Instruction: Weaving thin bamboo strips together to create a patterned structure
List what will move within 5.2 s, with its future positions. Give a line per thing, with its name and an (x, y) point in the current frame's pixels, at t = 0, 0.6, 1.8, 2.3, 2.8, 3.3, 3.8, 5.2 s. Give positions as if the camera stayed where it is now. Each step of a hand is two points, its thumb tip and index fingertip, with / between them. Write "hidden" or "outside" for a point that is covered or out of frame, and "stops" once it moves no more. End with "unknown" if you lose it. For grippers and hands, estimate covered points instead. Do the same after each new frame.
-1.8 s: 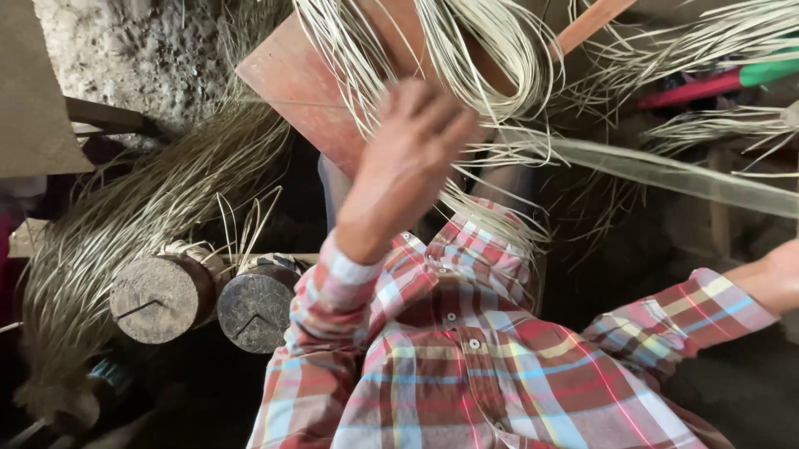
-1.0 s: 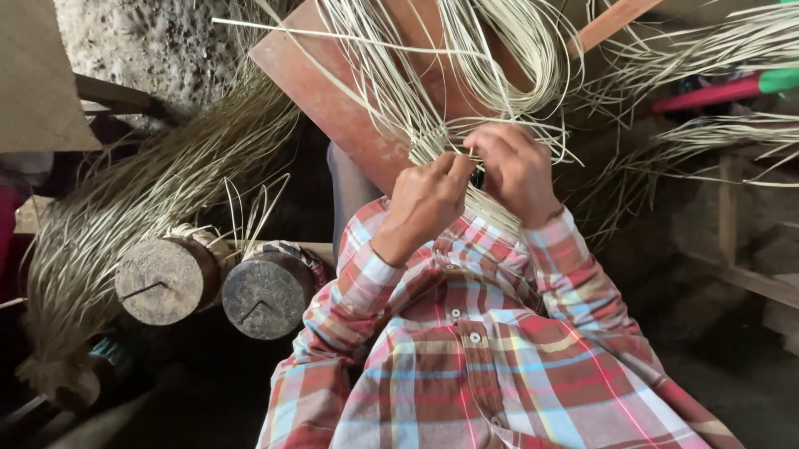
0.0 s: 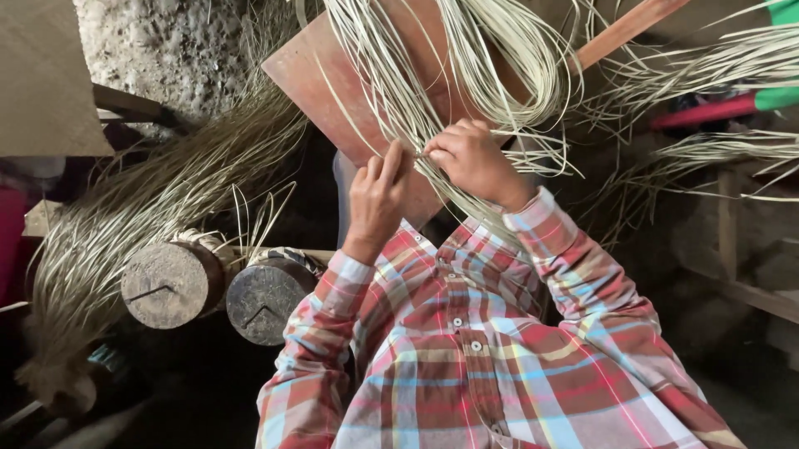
partly woven bundle of bamboo strips: (422, 143) (424, 145) (440, 142) stops
single thin bamboo strip: (356, 125) (328, 128) (409, 142) (353, 161) (419, 182) (405, 152) (412, 160) hidden
left hand: (403, 166)/(409, 153) (419, 173)/(422, 175) (402, 165)/(409, 170) (311, 173)/(316, 183) (400, 202)/(402, 216) (225, 256)/(232, 252) (255, 271)/(259, 274) (412, 174)/(412, 172)
right hand: (427, 155)/(425, 154) (428, 126)/(423, 129) (429, 157)/(419, 149) (602, 92)/(591, 87) (443, 145)/(436, 150) (523, 77)/(516, 75) (540, 63)/(533, 58) (420, 174)/(404, 159)

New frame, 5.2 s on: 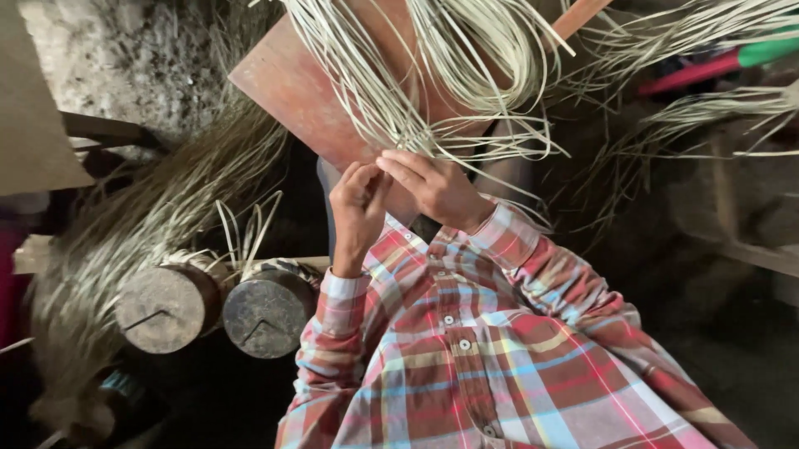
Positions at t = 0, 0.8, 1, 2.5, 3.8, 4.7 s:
partly woven bundle of bamboo strips: (409, 137) (412, 144) (396, 135) (412, 146) (402, 150) (405, 157)
single thin bamboo strip: hidden (392, 161) (378, 152) (289, 242) (308, 269) hidden
left hand: (389, 173)/(388, 171) (356, 202)/(363, 206) (375, 174)/(377, 173) (396, 156)/(398, 158) (386, 165)/(387, 162) (386, 168)/(387, 166)
right hand: (396, 173)/(377, 160) (494, 42)/(488, 36) (402, 149)/(393, 146) (424, 125)/(429, 133) (420, 133)/(404, 119) (638, 36)/(634, 27)

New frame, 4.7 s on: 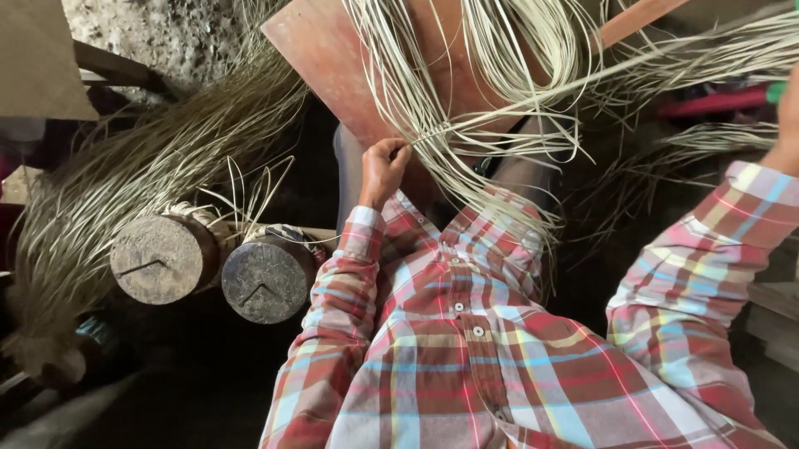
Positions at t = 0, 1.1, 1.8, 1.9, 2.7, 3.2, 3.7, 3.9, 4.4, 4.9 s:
partly woven bundle of bamboo strips: (431, 137) (424, 128) (430, 129) (432, 125) (414, 125) (419, 125) (419, 126) (420, 124) (422, 123) (425, 113)
single thin bamboo strip: hidden hidden hidden hidden hidden (358, 87) (319, 162) (303, 192) (307, 193) (304, 170)
left hand: (409, 146)/(409, 144) (419, 142)/(419, 140) (410, 140)/(411, 138) (411, 141)/(411, 139) (410, 139)/(409, 136) (416, 142)/(416, 138) (409, 140)/(408, 134) (410, 140)/(415, 137) (416, 139)/(416, 131) (420, 135)/(422, 131)
right hand: (695, 45)/(693, 35) (431, 141)/(424, 135) (452, 124)/(446, 112) (443, 134)/(441, 116) (414, 128)/(416, 128) (414, 140)/(420, 131) (413, 134)/(421, 124) (413, 135)/(422, 125) (413, 131)/(423, 122) (421, 126)/(424, 122)

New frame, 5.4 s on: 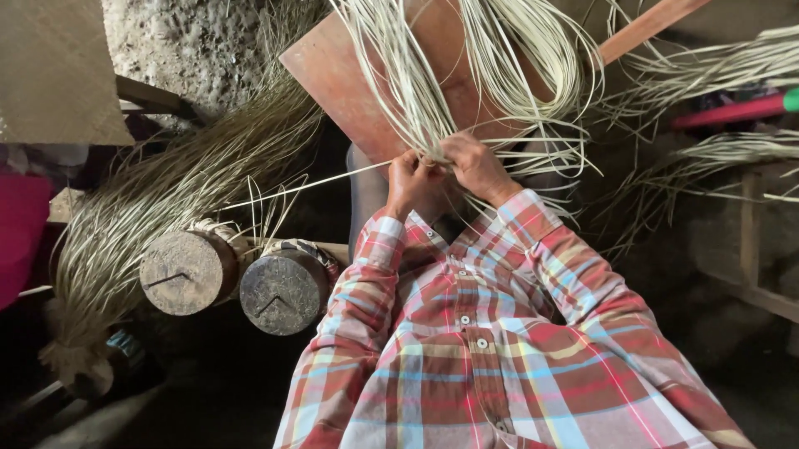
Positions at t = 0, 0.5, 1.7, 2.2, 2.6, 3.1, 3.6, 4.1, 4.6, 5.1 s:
single thin bamboo strip: (322, 181) (326, 172) (329, 147) (326, 182) (325, 187) (326, 194) (326, 197) (326, 188) (328, 199) (329, 195)
right hand: (443, 160)/(437, 152) (422, 154)/(433, 147) (435, 160)/(442, 159) (435, 161)/(441, 153) (449, 160)/(447, 163) (435, 154)/(440, 147) (440, 162)/(448, 160) (444, 149)/(448, 148) (442, 158)/(447, 154) (442, 160)/(450, 154)

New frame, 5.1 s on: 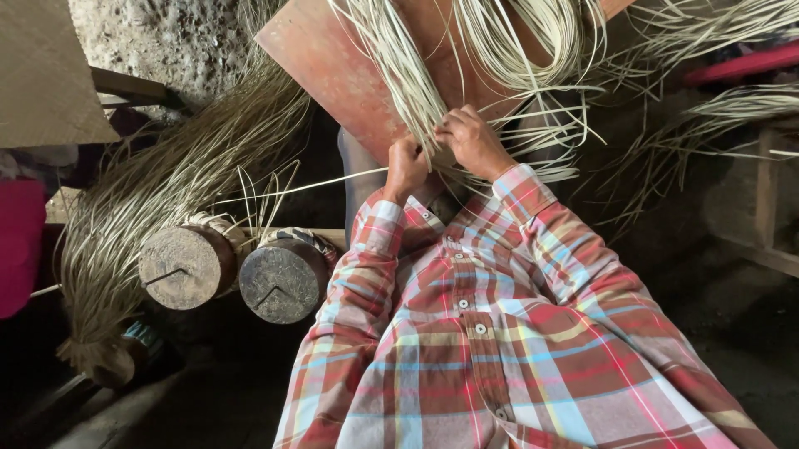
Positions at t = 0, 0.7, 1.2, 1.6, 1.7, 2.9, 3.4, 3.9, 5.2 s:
partly woven bundle of bamboo strips: (429, 133) (434, 127) (441, 132) (437, 130) (438, 130) (442, 131) (451, 131) stops
single thin bamboo strip: (318, 183) (318, 191) (321, 190) (324, 196) (327, 202) stops
left hand: (432, 145)/(432, 148) (435, 143)/(434, 146) (432, 141)/(432, 147) (436, 143)/(437, 148) (436, 144)/(434, 149) (441, 147)/(432, 154) (446, 141)/(437, 149) (448, 146)/(442, 149) (451, 148)/(447, 148)
right hand: (432, 140)/(440, 132) (438, 125)/(441, 125) (446, 140)/(454, 144) (443, 129)/(447, 128) (442, 131)/(448, 127) (448, 134)/(452, 130) (466, 139)/(460, 141) (465, 122)/(463, 128) (462, 145)/(461, 139)

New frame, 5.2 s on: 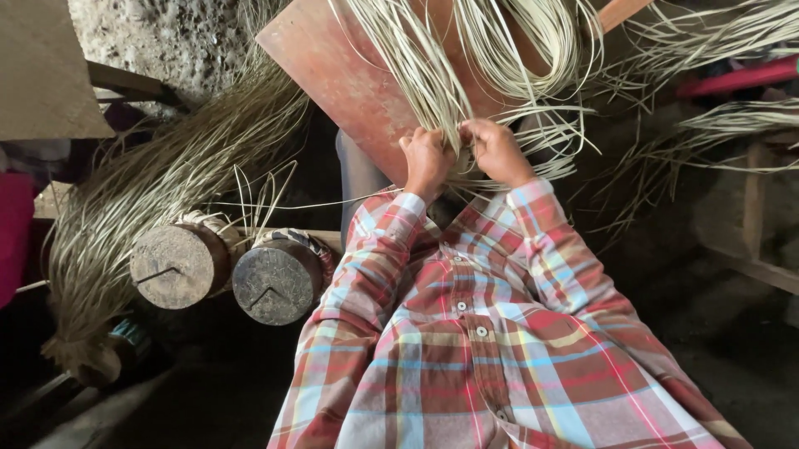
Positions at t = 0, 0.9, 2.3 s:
single thin bamboo strip: (325, 203) (318, 209) (378, 182)
left hand: (451, 149)/(447, 149) (435, 150)/(444, 133) (363, 124)/(359, 130)
right hand: (462, 145)/(462, 140) (685, 177)/(700, 167) (447, 178)/(466, 165)

